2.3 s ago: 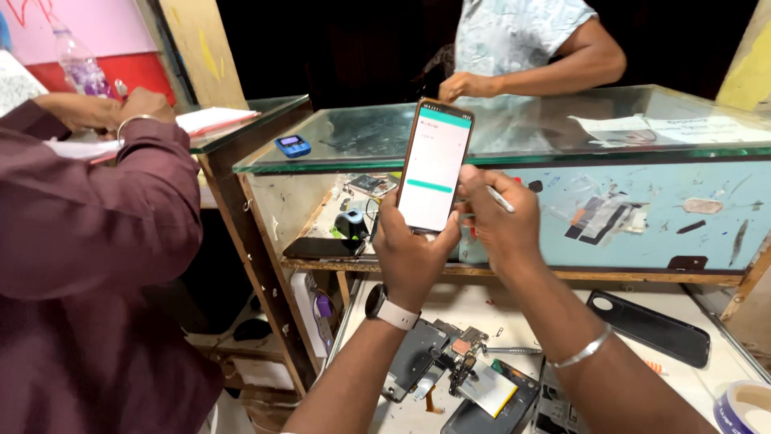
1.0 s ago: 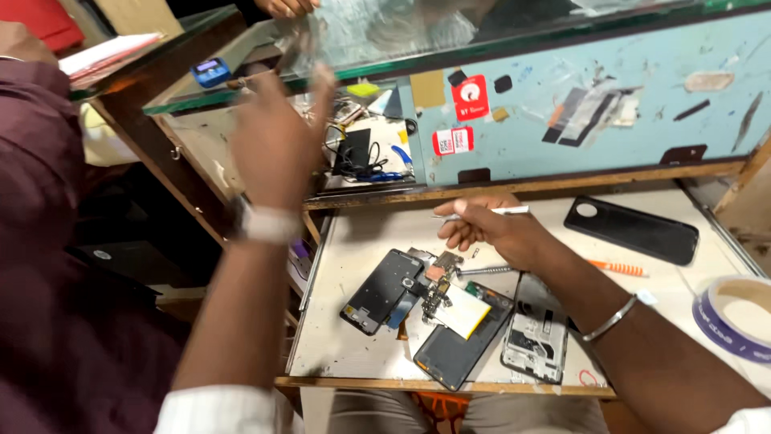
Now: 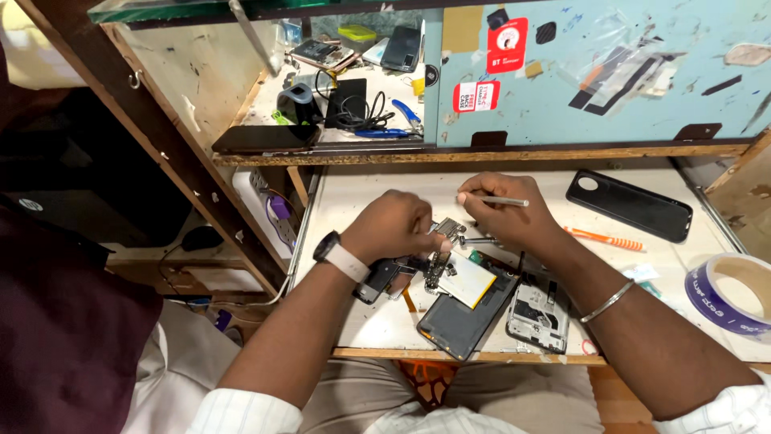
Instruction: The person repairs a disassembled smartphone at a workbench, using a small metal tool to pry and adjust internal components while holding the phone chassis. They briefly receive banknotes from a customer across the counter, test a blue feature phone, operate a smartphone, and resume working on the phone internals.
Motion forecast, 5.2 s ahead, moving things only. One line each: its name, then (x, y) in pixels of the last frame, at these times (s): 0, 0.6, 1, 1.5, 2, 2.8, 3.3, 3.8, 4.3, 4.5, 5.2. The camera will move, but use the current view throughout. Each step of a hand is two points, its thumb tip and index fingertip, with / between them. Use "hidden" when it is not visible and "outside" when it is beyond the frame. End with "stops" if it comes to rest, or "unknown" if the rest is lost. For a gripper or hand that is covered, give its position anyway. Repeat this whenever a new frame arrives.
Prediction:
slim metal pry tool: (496, 200) (497, 203) (495, 194) (506, 195) (498, 206) (510, 201) (505, 206) (488, 220) (505, 206) (514, 206) (528, 189)
small phone circuit board: (447, 233) (450, 229) (451, 230) (452, 229) (440, 197) (442, 198) (444, 193) (461, 203) (457, 201) (456, 200) (450, 197)
left hand: (445, 252)/(419, 232) (459, 239)/(445, 213) (454, 241)/(449, 200) (457, 235)/(455, 211) (442, 189)/(439, 179) (449, 196)/(447, 178) (451, 195)/(442, 183) (463, 209)/(459, 198) (458, 227)/(457, 219) (461, 226)/(457, 221) (449, 213)/(440, 202)
right hand: (463, 199)/(465, 197) (468, 198)/(467, 188) (477, 184)/(472, 181) (474, 171)/(467, 191) (457, 204)/(456, 205) (465, 202)/(466, 189) (470, 193)/(471, 184) (470, 205)/(472, 196) (462, 203)/(473, 209) (464, 202)/(473, 206) (482, 189)/(482, 194)

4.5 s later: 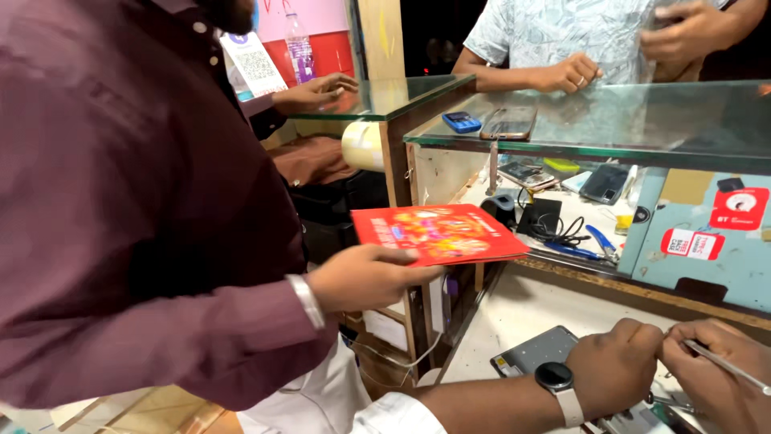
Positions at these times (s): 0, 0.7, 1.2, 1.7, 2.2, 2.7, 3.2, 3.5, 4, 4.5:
slim metal pry tool: (726, 365) (749, 351) (742, 344) (735, 338) (728, 337) (727, 336) (724, 339) (725, 343) stops
small phone circuit board: (652, 329) (644, 324) (615, 296) (630, 296) (639, 307) stops
left hand: (655, 354)/(651, 348) (645, 336)/(636, 323) (614, 307)/(612, 274) (637, 301)/(637, 270) (643, 312)/(641, 283) (641, 313)/(640, 285) (640, 314)/(640, 286) stops
right hand: (657, 339)/(668, 348) (684, 332)/(683, 337) (747, 296)/(734, 304) (677, 326)/(681, 312) (675, 325)/(673, 313) stops

